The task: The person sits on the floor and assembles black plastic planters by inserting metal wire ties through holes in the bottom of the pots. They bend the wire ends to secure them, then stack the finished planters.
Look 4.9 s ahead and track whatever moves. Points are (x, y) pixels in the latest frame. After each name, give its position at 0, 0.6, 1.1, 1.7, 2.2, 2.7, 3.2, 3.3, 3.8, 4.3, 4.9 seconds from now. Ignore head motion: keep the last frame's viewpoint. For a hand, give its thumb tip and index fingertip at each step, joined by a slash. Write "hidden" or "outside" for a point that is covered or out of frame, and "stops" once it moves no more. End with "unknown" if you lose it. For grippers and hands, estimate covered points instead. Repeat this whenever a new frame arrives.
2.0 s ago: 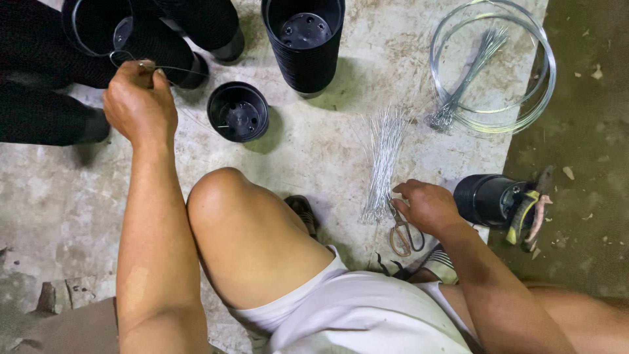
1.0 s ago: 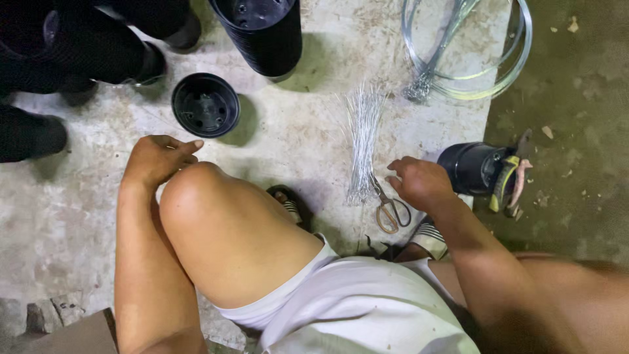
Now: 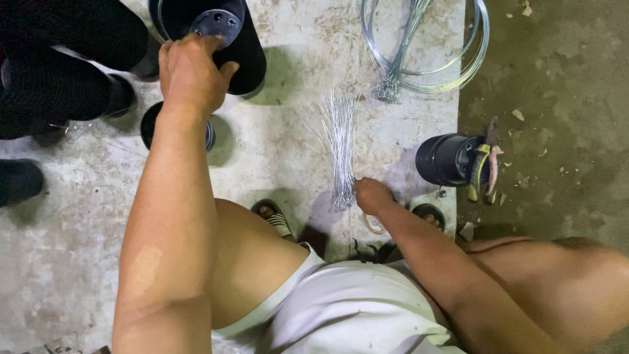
three-strand wire hanger: hidden hidden (375, 161) (390, 115) (353, 95) (335, 107) (352, 126) (360, 122) (404, 136) (409, 147) (404, 149)
left hand: (235, 64)/(222, 39) (222, 49)/(217, 44) (232, 53)/(218, 35) (391, 126)/(400, 121) (353, 80)/(361, 77) (331, 59)/(338, 56) (364, 84)/(367, 80) (372, 96)/(375, 92) (404, 145)/(405, 138) (407, 152)/(408, 146) (397, 154)/(403, 149)
right hand: (362, 195)/(355, 193) (364, 190)/(367, 179) (403, 178)/(406, 179) (400, 139)/(396, 142) (367, 157)/(365, 162) (347, 188)/(344, 192) (338, 197)/(333, 188) (349, 184)/(348, 167) (422, 149)/(420, 125) (418, 155)/(422, 148) (415, 157)/(420, 153)

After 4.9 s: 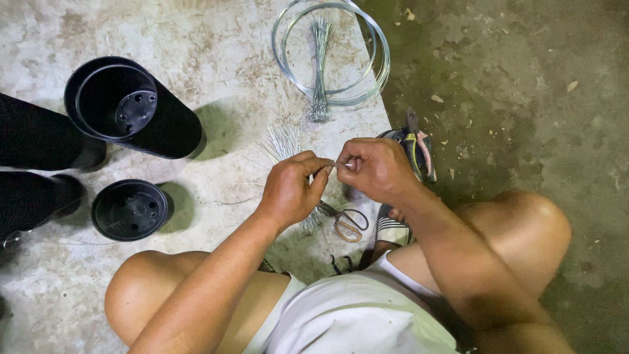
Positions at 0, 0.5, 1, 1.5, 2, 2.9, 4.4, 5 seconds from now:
three-strand wire hanger: (330, 166) (322, 152) (314, 159) (293, 140) (307, 154) (308, 157) (293, 151) (289, 152)
left hand: (325, 173)/(329, 166) (314, 164)/(315, 155) (314, 162)/(312, 153) (268, 130)/(271, 124) (300, 148)/(302, 136) (304, 153)/(303, 138) (273, 132)/(274, 129) (269, 130)/(266, 127)
right hand: (342, 170)/(345, 166) (374, 117)/(377, 117) (333, 163)/(329, 161) (327, 163)/(325, 160) (318, 166)/(315, 165) (321, 170)/(320, 170) (332, 168)/(326, 165) (313, 178)/(311, 177)

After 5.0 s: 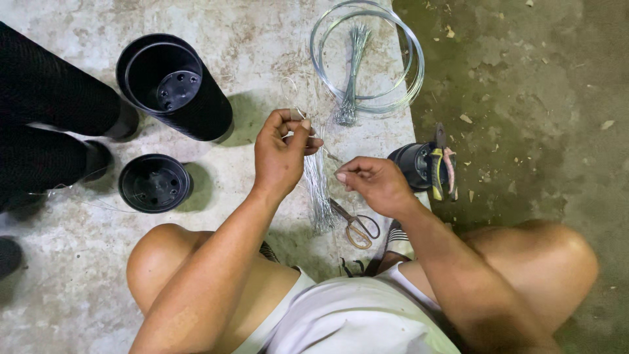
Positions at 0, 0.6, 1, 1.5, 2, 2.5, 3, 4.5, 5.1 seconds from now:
three-strand wire hanger: (320, 148) (319, 146) (321, 145) (320, 148) (312, 151) (290, 153) (304, 160) (358, 167) (356, 169)
left hand: (306, 123)/(302, 120) (305, 124)/(313, 117) (306, 123)/(311, 121) (305, 126)/(306, 120) (307, 127)/(308, 119) (271, 109)/(272, 109) (301, 117)/(300, 116) (362, 168)/(358, 162) (359, 170)/(357, 160)
right hand: (339, 176)/(337, 176) (341, 175)/(341, 170) (349, 172)/(349, 170) (355, 170)/(353, 170) (366, 158)/(360, 162) (357, 167)/(352, 169) (375, 159)/(370, 153) (382, 144)/(377, 149) (387, 141)/(380, 146)

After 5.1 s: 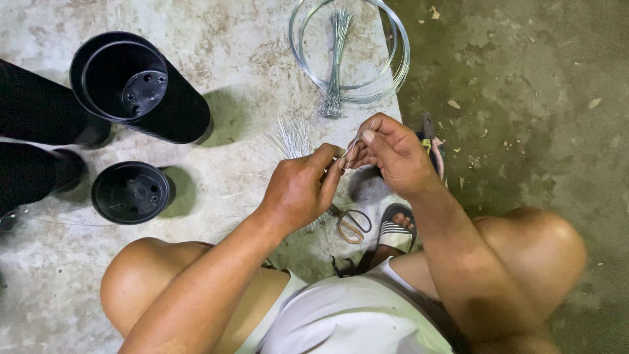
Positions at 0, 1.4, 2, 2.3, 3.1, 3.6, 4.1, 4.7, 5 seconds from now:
three-strand wire hanger: (338, 165) (332, 169) (342, 166) (350, 168) (338, 155) (259, 110) (253, 106) (285, 128) (262, 114)
left hand: (340, 166)/(338, 156) (333, 164)/(333, 163) (329, 163)/(333, 162) (304, 144)/(307, 138) (338, 159)/(341, 152) (233, 94)/(237, 95) (228, 94)/(236, 95) (274, 114)/(279, 126) (238, 95)/(247, 113)
right hand: (369, 134)/(362, 140) (370, 131)/(362, 133) (398, 114)/(392, 111) (397, 112)/(391, 114) (352, 143)/(351, 139) (308, 201)/(314, 176) (340, 158)/(339, 153) (319, 174)/(309, 165) (338, 171)/(330, 163)

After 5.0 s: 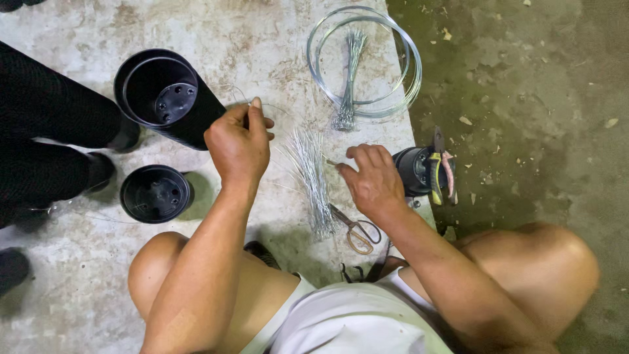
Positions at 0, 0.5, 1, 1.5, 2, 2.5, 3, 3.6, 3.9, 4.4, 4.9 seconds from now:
black plastic pot: (156, 88) (156, 88) (156, 88) (156, 88) (147, 72) (344, 148) (351, 157) (351, 161) (353, 157) (353, 160) (352, 163)
three-strand wire hanger: (280, 118) (300, 118) (404, 141) (406, 68) (428, 63) (419, 46) (389, 54) (408, 54) (443, 59) (414, 56) (407, 59)
left hand: (259, 100)/(267, 117) (270, 96)/(263, 122) (232, 77)/(238, 94) (213, 96)/(203, 93) (194, 79)/(190, 78) (326, 138)/(330, 133) (339, 150)/(342, 142) (321, 154)/(334, 142) (315, 153)/(328, 142) (332, 152)/(338, 139) (328, 156)/(341, 129)
right hand: (348, 175)/(341, 168) (384, 142)/(382, 128) (376, 143)/(375, 136) (366, 156)/(361, 151) (363, 153)/(360, 147) (370, 142)/(370, 132) (365, 146)/(366, 134) (373, 139)/(375, 128) (383, 133)/(384, 123) (372, 139)/(373, 127) (367, 141)/(367, 129)

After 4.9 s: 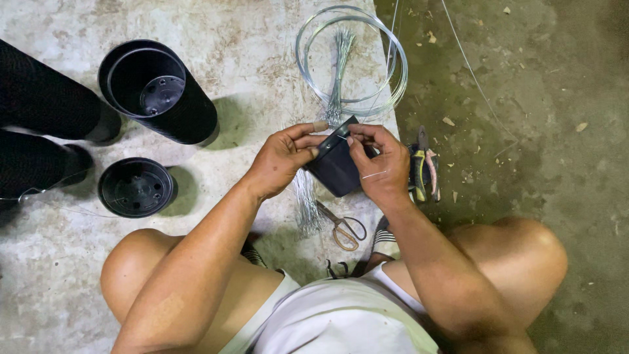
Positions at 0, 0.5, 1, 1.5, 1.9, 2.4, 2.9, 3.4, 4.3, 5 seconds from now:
black plastic pot: (337, 160) (333, 160) (318, 156) (318, 160) (320, 161) (322, 154) (322, 161) (329, 176) (318, 179) (319, 183)
three-strand wire hanger: (391, 59) (351, 60) (345, 63) (319, 65) (339, 84) (334, 84) (328, 84) (329, 84) (321, 94) (327, 96)
left hand: (315, 154)/(327, 127) (318, 154)/(324, 129) (326, 156)/(329, 138) (328, 154)/(328, 149) (328, 161)/(328, 157) (329, 168)/(328, 166) (333, 162)/(330, 153) (333, 157)/(335, 153) (336, 162)/(331, 159) (332, 158)/(330, 157)
right hand: (352, 139)/(353, 127) (343, 148)/(344, 137) (337, 155)/(337, 141) (331, 160)/(337, 137) (332, 171)/(340, 164) (335, 173)/(342, 165) (338, 173)/(344, 159) (336, 167)/(339, 162) (333, 170)/(346, 166) (335, 180)/(336, 176)

